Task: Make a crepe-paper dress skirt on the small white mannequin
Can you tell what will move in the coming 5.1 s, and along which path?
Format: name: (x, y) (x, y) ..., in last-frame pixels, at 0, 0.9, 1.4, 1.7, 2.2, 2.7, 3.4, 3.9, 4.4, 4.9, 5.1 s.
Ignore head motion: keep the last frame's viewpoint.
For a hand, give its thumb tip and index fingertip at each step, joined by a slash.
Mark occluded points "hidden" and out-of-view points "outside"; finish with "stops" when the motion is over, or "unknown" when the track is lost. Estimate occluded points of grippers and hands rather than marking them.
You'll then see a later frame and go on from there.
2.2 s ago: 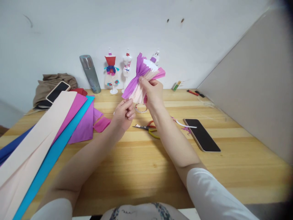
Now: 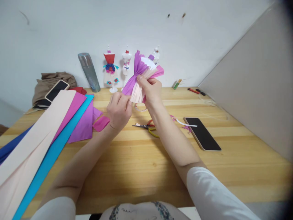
left hand: (129, 100)/(131, 102) (133, 97)/(130, 104) (128, 98)/(128, 104) (129, 99)/(129, 105) (136, 99)/(131, 103) (135, 100)/(129, 96) (131, 96)/(128, 95) (132, 100)/(129, 97) (134, 98)/(131, 96) (129, 95)/(128, 102) (128, 95)/(127, 102)

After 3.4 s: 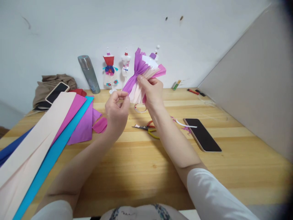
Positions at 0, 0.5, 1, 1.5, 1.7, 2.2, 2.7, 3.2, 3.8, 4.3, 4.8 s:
small white mannequin with purple, peach and pink crepe-paper dress: (141, 78) (141, 77) (141, 77) (141, 77) (140, 77) (140, 77) (139, 78) (140, 77) (134, 83) (128, 89) (126, 92)
left hand: (130, 98)/(127, 97) (131, 101)/(128, 99) (133, 100)/(130, 98) (128, 96)/(127, 104) (127, 97)/(126, 104) (123, 101)/(117, 108) (120, 92)/(118, 82) (123, 99)/(122, 102) (112, 90)/(115, 88) (122, 89)/(126, 95) (122, 93)/(126, 97)
right hand: (136, 74)/(140, 84) (135, 74)/(139, 83) (136, 74)/(139, 83) (135, 74)/(139, 84) (134, 74)/(137, 83) (134, 75)/(137, 83) (134, 75)/(135, 82) (135, 75)/(140, 85) (130, 79)/(131, 84) (123, 87)/(127, 91) (122, 91)/(124, 92)

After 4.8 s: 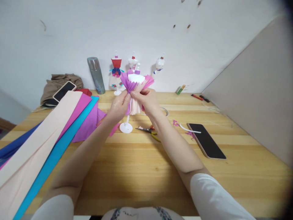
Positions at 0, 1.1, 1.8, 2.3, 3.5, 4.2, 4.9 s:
left hand: (129, 94)/(132, 98) (126, 96)/(125, 103) (127, 95)/(125, 102) (126, 93)/(122, 102) (131, 95)/(125, 103) (132, 96)/(127, 103) (130, 96)/(125, 102)
right hand: (129, 92)/(131, 93) (133, 97)/(132, 100) (130, 97)/(131, 98) (131, 98)/(131, 97) (133, 95)/(134, 97) (134, 95)/(134, 96) (135, 94)/(136, 99)

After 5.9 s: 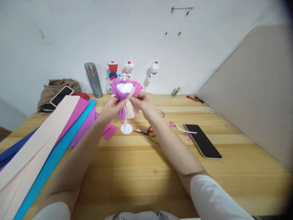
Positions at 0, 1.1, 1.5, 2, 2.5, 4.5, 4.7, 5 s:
scissors with yellow and red handles: (148, 133) (148, 133) (148, 133) (148, 133) (148, 133) (160, 118) (152, 112) (152, 109)
left hand: (127, 100)/(125, 103) (127, 102)/(127, 100) (127, 101)/(126, 102) (128, 102)/(128, 102) (128, 103)/(131, 101) (127, 101)/(129, 98) (129, 102)/(131, 98) (131, 103)/(132, 101)
right hand: (128, 98)/(131, 101) (128, 99)/(130, 101) (128, 98)/(131, 101) (129, 99)/(132, 99) (129, 100)/(129, 90) (153, 116)/(149, 112) (143, 111)/(142, 108) (143, 108)/(141, 105)

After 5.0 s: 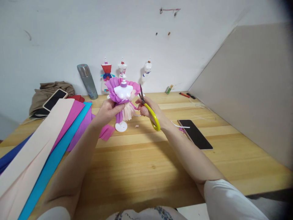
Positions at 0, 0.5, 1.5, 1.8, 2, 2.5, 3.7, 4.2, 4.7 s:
small white mannequin with purple, peach and pink crepe-paper dress: (123, 103) (123, 103) (125, 102) (125, 102) (125, 103) (125, 102) (114, 103) (117, 103) (119, 103)
scissors with yellow and red handles: (146, 108) (148, 109) (145, 109) (145, 110) (145, 110) (144, 110) (139, 116) (138, 125) (140, 125)
left hand: (127, 103)/(127, 102) (127, 105)/(126, 104) (128, 105)/(125, 108) (128, 105)/(126, 107) (127, 105)/(126, 107) (128, 105)/(126, 107) (111, 100)/(118, 97) (118, 101)/(121, 99) (120, 103)/(122, 101)
right hand: (138, 107)/(136, 105) (139, 109)/(137, 107) (135, 109)/(138, 110) (134, 110)/(140, 112) (135, 109)/(141, 112) (134, 109)/(140, 112) (136, 116)/(140, 117) (139, 128)/(138, 121) unknown

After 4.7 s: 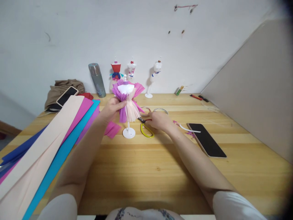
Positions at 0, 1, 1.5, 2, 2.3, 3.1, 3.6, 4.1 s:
left hand: (128, 101)/(130, 100) (133, 101)/(134, 97) (133, 101)/(134, 97) (133, 99)/(133, 96) (135, 102)/(135, 99) (132, 104)/(134, 100) (135, 99)/(135, 97) (136, 101)/(136, 100)

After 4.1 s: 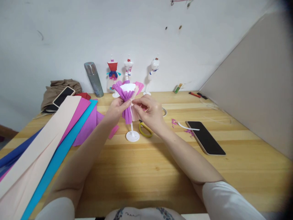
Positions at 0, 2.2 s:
small white mannequin with purple, peach and pink crepe-paper dress: (129, 101) (130, 108)
left hand: (133, 100)/(133, 99) (131, 109)/(134, 104)
right hand: (134, 105)/(130, 105) (142, 107)/(136, 107)

